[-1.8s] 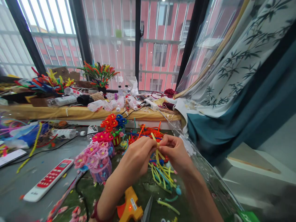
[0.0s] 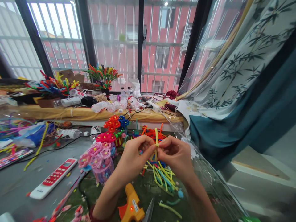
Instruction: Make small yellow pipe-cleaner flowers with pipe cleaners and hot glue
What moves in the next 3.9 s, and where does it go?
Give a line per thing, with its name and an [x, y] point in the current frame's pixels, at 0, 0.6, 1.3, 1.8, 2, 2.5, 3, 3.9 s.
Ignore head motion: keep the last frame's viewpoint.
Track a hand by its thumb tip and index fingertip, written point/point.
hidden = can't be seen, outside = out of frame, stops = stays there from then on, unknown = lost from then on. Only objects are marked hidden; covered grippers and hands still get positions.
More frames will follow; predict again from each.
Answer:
left hand: [158, 147]/[155, 151] [155, 144]/[150, 152] [156, 149]/[154, 154] [154, 151]/[154, 155] [151, 151]/[154, 157] [149, 148]/[153, 153] [156, 147]/[151, 154] [154, 148]/[149, 155]
right hand: [156, 151]/[161, 151] [154, 150]/[152, 151] [157, 153]/[156, 156] [158, 155]/[159, 160] [157, 157]/[159, 162] [154, 151]/[155, 157] [156, 150]/[152, 152] [155, 149]/[155, 157]

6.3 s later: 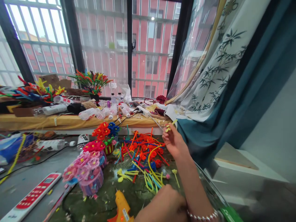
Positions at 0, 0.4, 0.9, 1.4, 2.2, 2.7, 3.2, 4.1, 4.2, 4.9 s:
yellow pipe-cleaner flower: [168, 128] [159, 137] [143, 143] [143, 144] [146, 143] [146, 145] [146, 150] [144, 152] [144, 154] [145, 146]
left hand: [198, 217]/[197, 209] [163, 181]/[166, 188] [138, 148]/[137, 148] [139, 146]/[138, 149] [143, 148]/[141, 151] [143, 149]/[141, 151] [146, 157]/[145, 158] [141, 153]/[140, 158] [140, 155]/[140, 159] [142, 155]/[145, 153]
right hand: [169, 122]/[166, 127] [155, 135]/[154, 139] [138, 150]/[139, 147] [143, 147]/[141, 145] [143, 149]/[144, 142] [146, 148]/[143, 145] [145, 150]/[146, 151] [139, 160]/[143, 156] [139, 162]/[143, 159] [144, 149]/[145, 148]

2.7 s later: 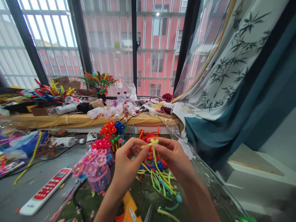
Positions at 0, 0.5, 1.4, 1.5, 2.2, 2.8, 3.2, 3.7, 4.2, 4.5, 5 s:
yellow pipe-cleaner flower: [153, 143] [152, 149] [151, 151] [150, 153] [152, 145] [151, 146] [150, 146] [147, 147] [148, 152] [148, 156] [148, 150]
left hand: [150, 148]/[148, 150] [153, 156]/[152, 158] [148, 152]/[147, 157] [147, 153]/[147, 158] [149, 154]/[152, 152] [154, 155]/[151, 155] [150, 150]/[147, 152] [148, 151]/[145, 152] [149, 156]/[146, 158] [148, 159]/[146, 163] [145, 154]/[145, 157]
right hand: [153, 147]/[150, 143] [152, 149]/[152, 149] [146, 159]/[149, 155] [146, 161]/[150, 158] [151, 148]/[152, 147] [150, 148]/[154, 148] [149, 150]/[153, 149] [146, 154]/[149, 150] [145, 156]/[148, 161] [146, 159]/[149, 166] [148, 153]/[149, 159]

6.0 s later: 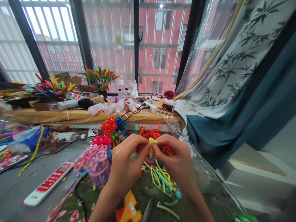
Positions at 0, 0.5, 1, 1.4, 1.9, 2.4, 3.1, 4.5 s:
left hand: [149, 147]/[150, 151] [149, 151]/[155, 149] [151, 148]/[152, 149] [155, 147]/[153, 150] [147, 159]/[158, 156] [152, 149]/[149, 158] [150, 146]/[149, 152] [153, 151]/[154, 156]
right hand: [155, 147]/[153, 152] [156, 150]/[157, 154] [159, 147]/[159, 151] [157, 149]/[153, 154] [155, 152]/[156, 157] [153, 150]/[147, 154] [151, 149]/[154, 153] [151, 146]/[152, 146]

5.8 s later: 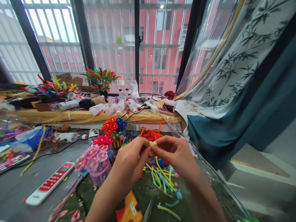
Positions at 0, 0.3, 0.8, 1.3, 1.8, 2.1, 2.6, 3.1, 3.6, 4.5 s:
yellow pipe-cleaner flower: [153, 144] [152, 143] [151, 142] [151, 145] [151, 142] [150, 144] [149, 149] [151, 153] [149, 148] [156, 144]
left hand: [149, 149]/[150, 153] [147, 147]/[149, 151] [152, 145]/[150, 149] [153, 149]/[151, 152] [152, 148]/[151, 154] [152, 148]/[149, 150] [149, 152]/[148, 158] [148, 156]/[147, 163] [151, 151]/[147, 157] [153, 149]/[152, 155]
right hand: [148, 153]/[153, 149] [148, 150]/[152, 146] [150, 147]/[152, 145] [152, 149]/[153, 146] [152, 145]/[153, 143] [148, 149]/[149, 147] [145, 155]/[149, 152] [147, 161]/[151, 154] [145, 153]/[149, 159] [156, 150]/[158, 157]

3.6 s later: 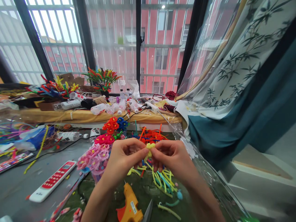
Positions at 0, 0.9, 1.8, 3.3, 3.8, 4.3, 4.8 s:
yellow pipe-cleaner flower: [150, 147] [157, 143] [152, 145] [151, 144] [157, 150] [150, 149] [150, 150]
left hand: [152, 150]/[148, 156] [154, 148]/[153, 154] [151, 150]/[149, 154] [150, 148]/[148, 155] [151, 154]/[154, 159] [150, 147]/[146, 157] [152, 150]/[147, 163]
right hand: [146, 152]/[150, 158] [157, 149]/[159, 156] [154, 153]/[153, 160] [152, 152]/[152, 160] [155, 154]/[160, 161] [148, 154]/[153, 162] [150, 157]/[153, 164]

